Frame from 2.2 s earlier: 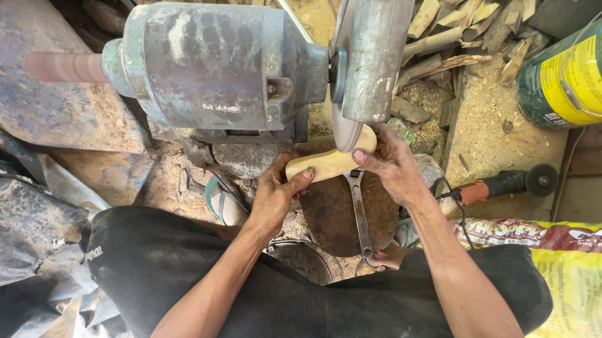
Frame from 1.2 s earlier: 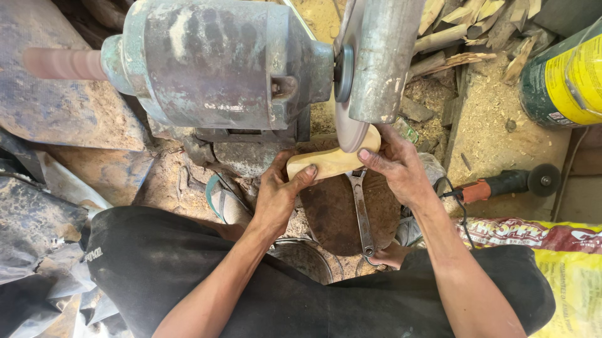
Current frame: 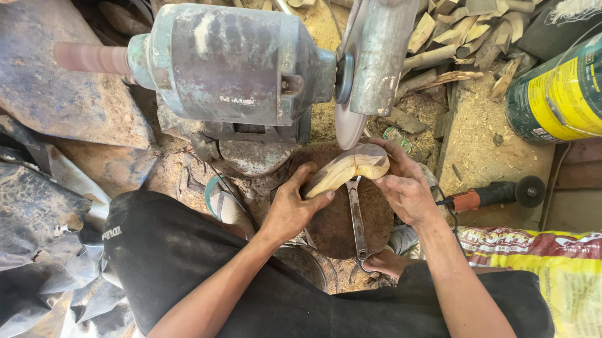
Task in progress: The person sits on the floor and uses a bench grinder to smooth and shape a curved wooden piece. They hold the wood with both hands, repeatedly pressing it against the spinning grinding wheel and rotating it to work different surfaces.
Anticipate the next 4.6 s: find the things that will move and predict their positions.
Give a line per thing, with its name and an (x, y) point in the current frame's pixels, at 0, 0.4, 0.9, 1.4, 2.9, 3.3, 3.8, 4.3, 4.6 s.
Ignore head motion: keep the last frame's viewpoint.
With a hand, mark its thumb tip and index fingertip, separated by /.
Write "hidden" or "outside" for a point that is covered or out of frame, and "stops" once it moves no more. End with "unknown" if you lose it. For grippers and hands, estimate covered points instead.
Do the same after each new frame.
curved wooden piece: (345, 167) (350, 161) (355, 160) (362, 162) (361, 141) (360, 145) (354, 161) (360, 156) (363, 151)
left hand: (331, 196)/(316, 169) (341, 179)/(331, 166) (356, 178)/(350, 168) (370, 189)/(364, 169) (363, 168)/(365, 156) (358, 165)/(366, 174) (358, 195)/(363, 191) (366, 186)/(369, 174) (363, 175)/(368, 163)
right hand: (383, 181)/(371, 141) (371, 162)/(374, 133) (373, 143)/(370, 119) (370, 146)/(368, 118) (368, 110)/(367, 88) (366, 129)/(367, 102) (363, 153)/(362, 120) (368, 129)/(365, 114) (372, 121)/(367, 108)

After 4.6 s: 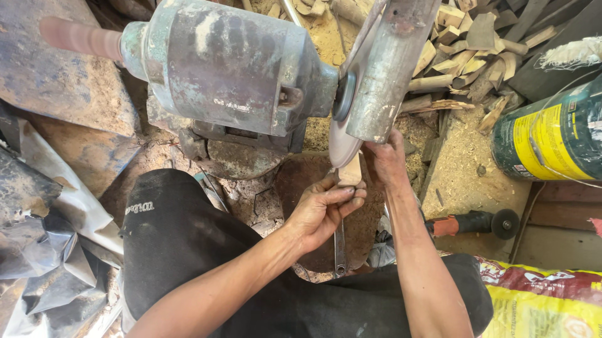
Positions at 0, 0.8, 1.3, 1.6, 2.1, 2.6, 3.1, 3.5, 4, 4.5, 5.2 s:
curved wooden piece: (351, 165) (351, 153) (351, 148) (350, 152) (346, 170) (347, 171) (351, 183) (356, 189) (350, 207) (362, 201) (373, 188)
left hand: (349, 189)/(354, 177) (346, 174)/(354, 160) (348, 180)/(352, 158) (343, 173)/(349, 178) (345, 198)/(350, 197) (345, 191)/(351, 194) (347, 223)/(341, 209) (334, 220)/(324, 190) (334, 202)/(324, 173) (331, 201)/(338, 189) (342, 215)/(337, 188)
right hand: (362, 137)/(359, 123) (360, 115)/(357, 103) (363, 114)/(368, 89) (359, 139)/(366, 106) (355, 162)/(358, 129) (356, 154)/(362, 126) (364, 183)/(373, 146) (373, 209)/(379, 166) (375, 213)/(356, 198) (382, 211)/(357, 186) (399, 191)/(382, 167)

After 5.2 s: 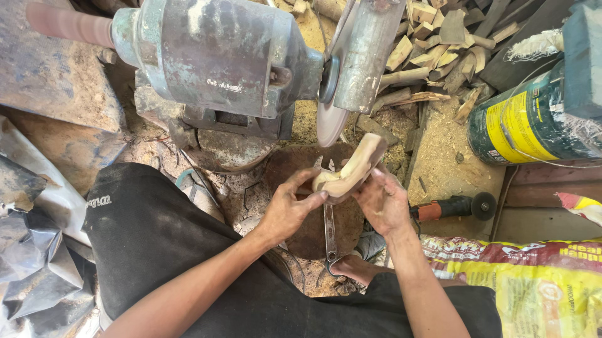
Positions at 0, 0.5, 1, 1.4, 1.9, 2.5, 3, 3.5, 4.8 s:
curved wooden piece: (353, 171) (351, 186) (335, 183) (331, 171) (337, 166) (338, 165) (330, 169) (325, 163) (325, 161)
left hand: (324, 197)/(319, 174) (309, 180)/(314, 159) (334, 209)/(310, 183) (333, 195)/(314, 174) (345, 185)/(340, 172) (346, 183)/(342, 175) (333, 184)/(335, 185) (322, 172)/(328, 180) (324, 171)/(323, 179)
right hand: (376, 171)/(361, 151) (412, 165)/(373, 169) (339, 190)/(350, 145) (343, 176)/(347, 139) (341, 159)/(343, 126) (341, 154)/(340, 128) (338, 156)/(338, 129) (336, 152)/(337, 132) (338, 154)/(344, 128)

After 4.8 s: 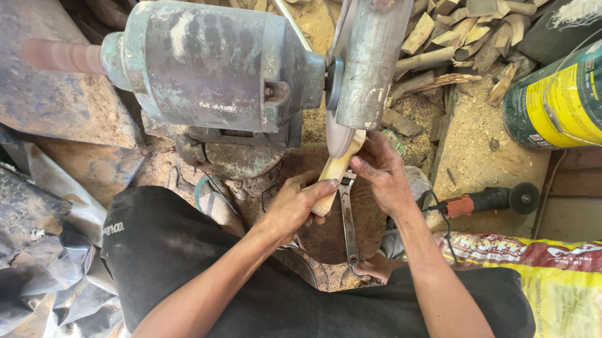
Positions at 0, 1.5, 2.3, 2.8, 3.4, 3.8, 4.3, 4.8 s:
curved wooden piece: (336, 169) (335, 169) (348, 167) (352, 162) (348, 165) (347, 167) (348, 173) (341, 178)
left hand: (334, 182)/(335, 188) (324, 184)/(331, 186) (348, 184)/(345, 168) (352, 186)/(341, 155) (351, 183)/(339, 158) (351, 184)/(345, 164) (352, 188)/(347, 177) (340, 186)/(344, 191)
right hand: (350, 161)/(356, 128) (346, 161)/(352, 130) (356, 155)/(357, 124) (363, 166)/(362, 130) (361, 176)/(359, 134) (356, 166)/(355, 131) (355, 161)/(356, 132) (355, 155)/(357, 134)

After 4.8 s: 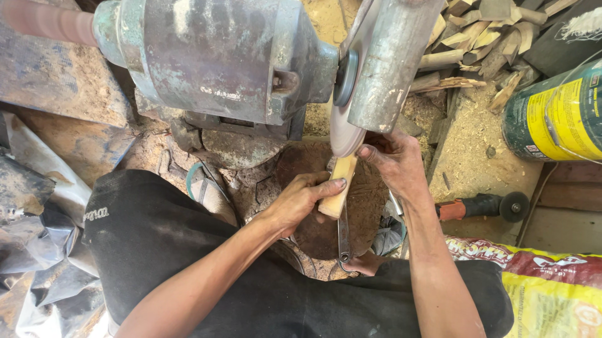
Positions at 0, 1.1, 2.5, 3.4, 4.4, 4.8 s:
curved wooden piece: (342, 174) (336, 171) (351, 160) (349, 166) (353, 177) (347, 172)
left hand: (341, 183)/(344, 187) (335, 187)/(311, 164) (352, 180)/(338, 152) (329, 183)/(323, 159) (356, 199)/(338, 172) (354, 189)/(338, 170)
right hand: (358, 152)/(361, 130) (364, 165)/(361, 143) (366, 163)/(363, 136) (394, 155)/(373, 151) (375, 178)/(369, 145) (365, 164)/(363, 132)

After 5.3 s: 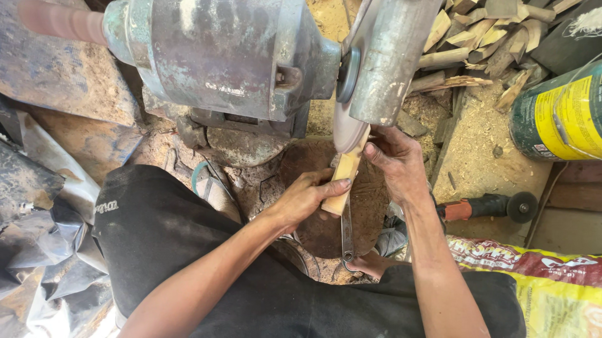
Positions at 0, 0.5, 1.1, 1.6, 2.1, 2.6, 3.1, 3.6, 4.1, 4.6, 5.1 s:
curved wooden piece: (346, 170) (345, 172) (339, 159) (339, 159) (342, 158) (341, 157) (342, 157) (345, 157) (348, 157) (358, 160) (362, 163)
left hand: (348, 181)/(348, 183) (332, 175)/(333, 188) (317, 176)/(315, 144) (315, 173)/(320, 141) (315, 166)/(327, 137) (315, 161)/(329, 137) (321, 168)/(329, 139) (333, 175)/(332, 144) (348, 179)/(343, 148) (369, 188)/(357, 158) (378, 197)/(371, 173)
right hand: (365, 150)/(365, 126) (372, 157)/(375, 130) (370, 169)/(375, 134) (364, 171)/(372, 144) (362, 175)/(373, 148) (361, 175)/(369, 144) (363, 171)/(368, 137) (364, 167)/(366, 133) (365, 164)/(365, 133) (370, 156)/(366, 132) (377, 148)/(368, 131)

